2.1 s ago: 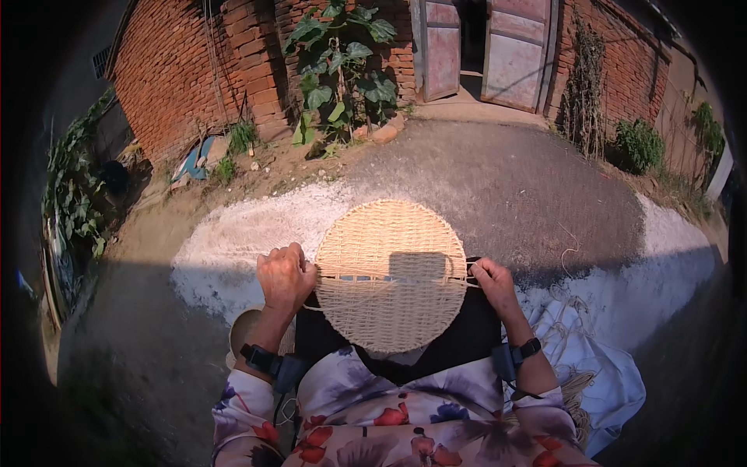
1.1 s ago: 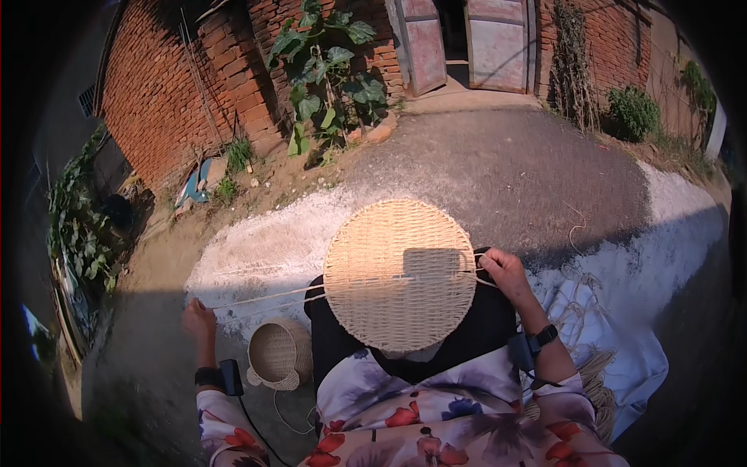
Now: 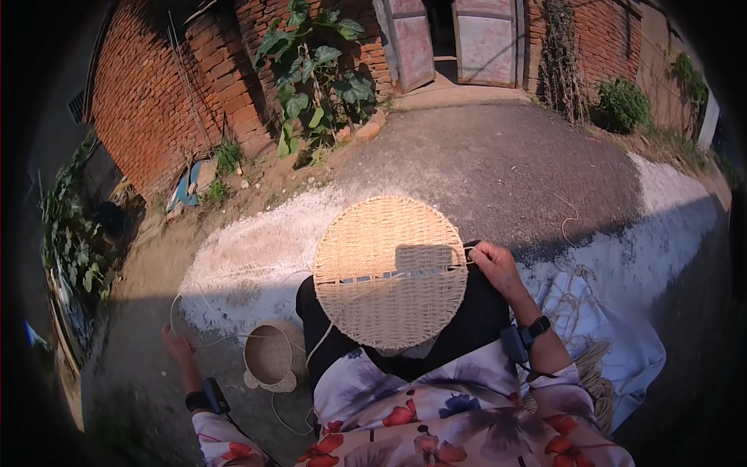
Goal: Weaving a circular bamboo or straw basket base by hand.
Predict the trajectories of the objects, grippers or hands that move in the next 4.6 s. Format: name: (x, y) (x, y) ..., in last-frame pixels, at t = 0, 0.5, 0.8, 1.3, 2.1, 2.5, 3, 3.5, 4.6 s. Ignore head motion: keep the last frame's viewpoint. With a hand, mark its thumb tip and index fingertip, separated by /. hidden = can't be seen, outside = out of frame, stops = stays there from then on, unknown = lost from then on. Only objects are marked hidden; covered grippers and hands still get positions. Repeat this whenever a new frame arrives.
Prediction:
long straw weaving cord: (187, 294) (365, 290) (369, 287) (346, 282) (318, 317) (400, 336) (394, 354) (392, 357) (401, 359)
left hand: (184, 322)/(183, 317) (357, 306)/(348, 299) (354, 301)/(349, 297) (335, 288)/(334, 296) (312, 286)/(313, 281) (388, 373)/(399, 365) (315, 407)/(323, 408) (362, 285)/(363, 279) (373, 279)/(372, 275)
right hand: (479, 254)/(482, 261) (443, 275)/(439, 265) (442, 274)/(437, 263) (472, 264)/(463, 261) (434, 274)/(434, 271) (407, 284)/(392, 284) (449, 267)/(436, 267) (410, 270)/(414, 270) (395, 278)/(397, 271)

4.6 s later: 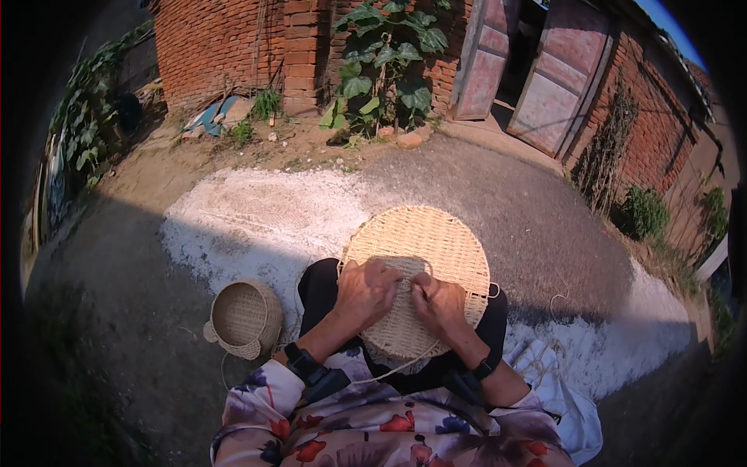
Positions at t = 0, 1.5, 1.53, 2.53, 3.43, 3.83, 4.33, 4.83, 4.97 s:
long straw weaving cord: (394, 370) (395, 345) (394, 345) (349, 311) (340, 316) (335, 319) (338, 321) (339, 322) (345, 318)
left hand: (395, 284)/(396, 280) (393, 290)/(388, 287) (392, 291)/(387, 287) (343, 282)/(341, 273) (349, 282)/(359, 269) (344, 283)/(353, 264) (341, 285)/(351, 262) (350, 285)/(346, 267) (354, 284)/(348, 270)
right hand: (413, 289)/(416, 284) (399, 298)/(403, 297) (398, 299)/(401, 298) (401, 291)/(405, 288) (379, 285)/(384, 285) (378, 283)/(380, 279) (368, 283)/(371, 278) (364, 278)/(370, 274) (359, 272)/(366, 268)

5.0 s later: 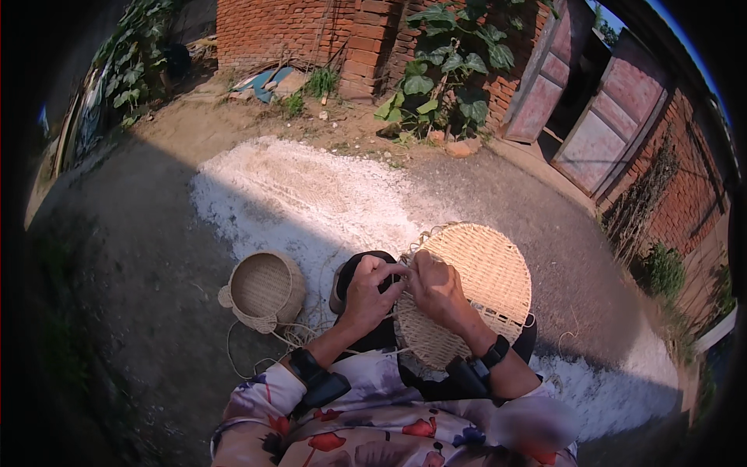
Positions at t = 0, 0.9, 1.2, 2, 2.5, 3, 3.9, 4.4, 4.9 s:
long straw weaving cord: (388, 315) (365, 262) (378, 264) (364, 262) (361, 273) (356, 264) (387, 273) (389, 279) (396, 272)
left hand: (403, 283)/(400, 268) (341, 246)/(338, 229) (355, 256)/(350, 260) (329, 250)/(321, 258) (327, 262)/(326, 249) (331, 263)/(329, 263) (387, 280)/(386, 274) (386, 288)/(387, 278) (386, 270)/(383, 270)
right hand: (412, 273)/(420, 271) (520, 296)/(526, 287) (521, 299)/(527, 290) (520, 300)/(525, 291) (520, 300)/(526, 290) (520, 302)/(528, 291) (451, 298)/(458, 295) (447, 304)/(445, 294) (451, 305)/(448, 296)

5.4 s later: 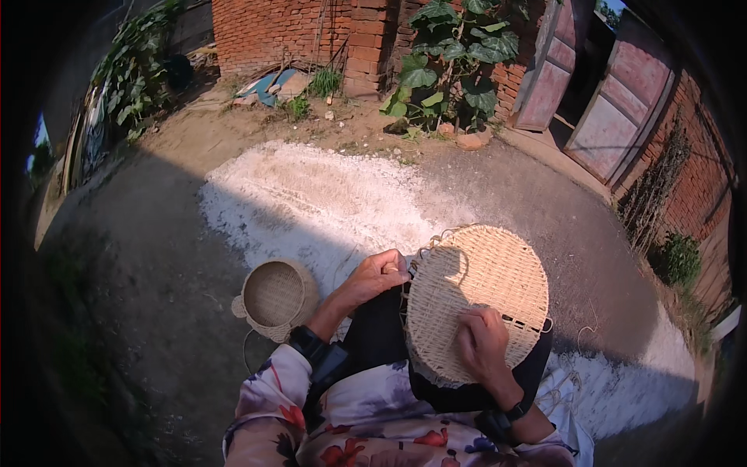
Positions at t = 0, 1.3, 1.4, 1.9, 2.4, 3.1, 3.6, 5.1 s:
long straw weaving cord: (409, 272) (393, 267) (393, 264) (397, 279) stops
right hand: (465, 329)/(463, 321) (452, 342)/(452, 330) (449, 342)/(450, 330) (453, 348)/(452, 335) (458, 347)/(457, 339) (463, 342)/(460, 338) (462, 343)/(462, 337) (457, 347)/(458, 340)

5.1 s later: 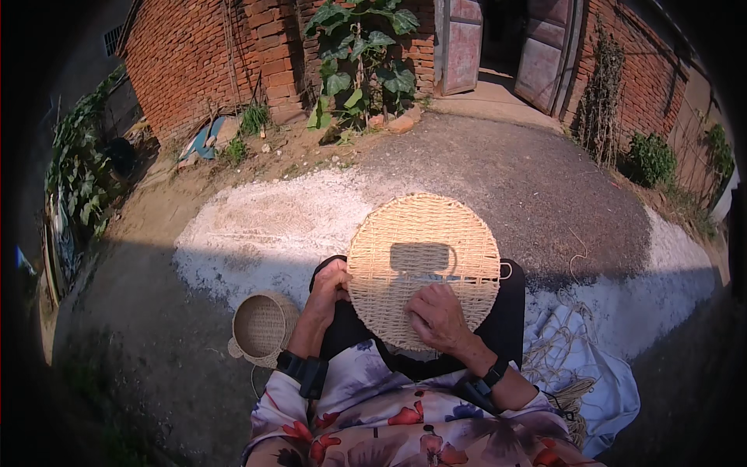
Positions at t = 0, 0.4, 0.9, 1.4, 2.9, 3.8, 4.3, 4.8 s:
long straw weaving cord: (348, 276) (349, 275) (349, 277) (362, 276) (352, 270) (329, 273) (324, 275) (316, 284)
left hand: (348, 275)/(350, 278) (347, 276)/(350, 278) (347, 273)/(349, 275) (353, 274)/(354, 276) (352, 275)/(352, 276) (353, 263)/(362, 269) (352, 267)/(362, 271) (356, 272)/(360, 275)
right hand: (415, 317)/(411, 311) (415, 318)/(412, 310) (449, 292)/(445, 281) (382, 293)/(373, 278) (363, 277)/(365, 269) (364, 278)/(368, 273) (371, 279)/(375, 271) (360, 279)/(359, 271)

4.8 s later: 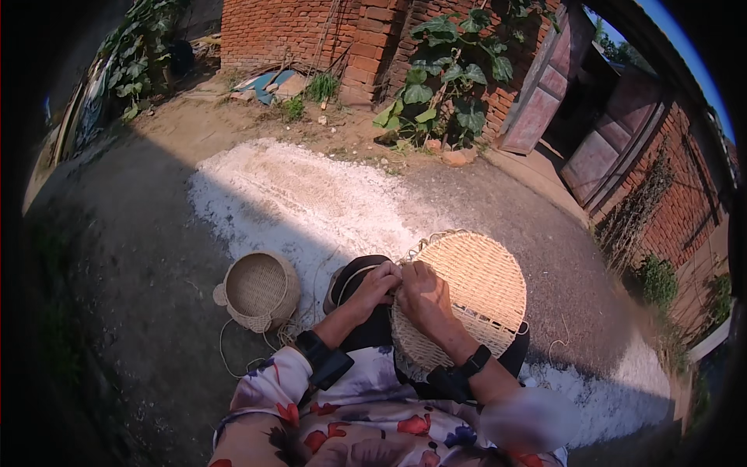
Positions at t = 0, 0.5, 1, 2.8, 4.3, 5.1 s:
long straw weaving cord: (358, 272) (415, 297) (477, 342) (422, 363) (394, 379) (387, 373)
left hand: (399, 278)/(401, 282) (396, 282)/(396, 279) (395, 276)/(397, 276) (415, 313)/(423, 309) (420, 290)/(419, 286) (419, 316)/(415, 294)
right hand: (404, 285)/(408, 278) (421, 315)/(430, 302) (539, 378)/(539, 386) (420, 356)/(423, 363) (440, 309)/(438, 297) (437, 308)/(436, 299)

